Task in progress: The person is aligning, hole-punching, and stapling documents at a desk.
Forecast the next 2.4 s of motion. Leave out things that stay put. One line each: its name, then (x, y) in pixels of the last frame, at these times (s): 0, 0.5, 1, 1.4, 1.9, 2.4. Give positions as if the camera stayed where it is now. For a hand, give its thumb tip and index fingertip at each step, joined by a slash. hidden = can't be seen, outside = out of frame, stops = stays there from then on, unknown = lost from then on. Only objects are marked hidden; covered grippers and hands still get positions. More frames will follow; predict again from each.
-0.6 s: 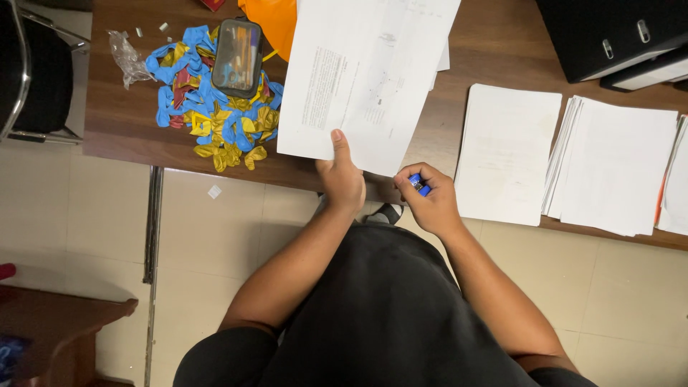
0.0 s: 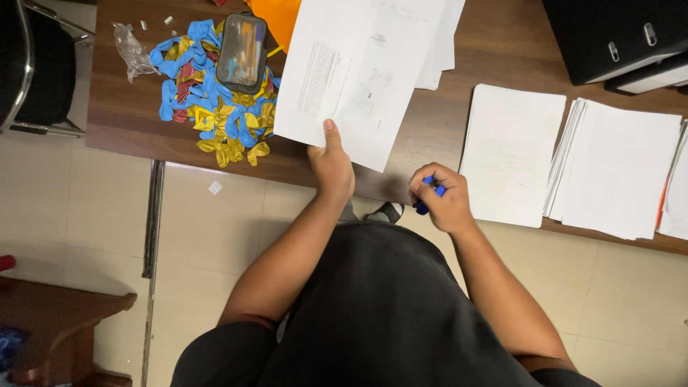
white printed document sheets: (363, 75) (373, 73) (402, 77) (407, 79) (412, 78) (419, 76)
small blue stapler: (429, 193) (418, 221) (411, 187) (408, 187) (410, 191) (414, 188)
left hand: (329, 123)/(334, 113) (343, 123)/(346, 112) (364, 125)/(369, 113) (365, 126)/(369, 113) (368, 132)/(375, 120) (374, 133)/(380, 121)
right hand: (415, 184)/(415, 187) (422, 187)/(404, 209) (410, 188)/(407, 169) (410, 191)/(406, 168) (412, 187)/(401, 178) (420, 175)/(407, 173)

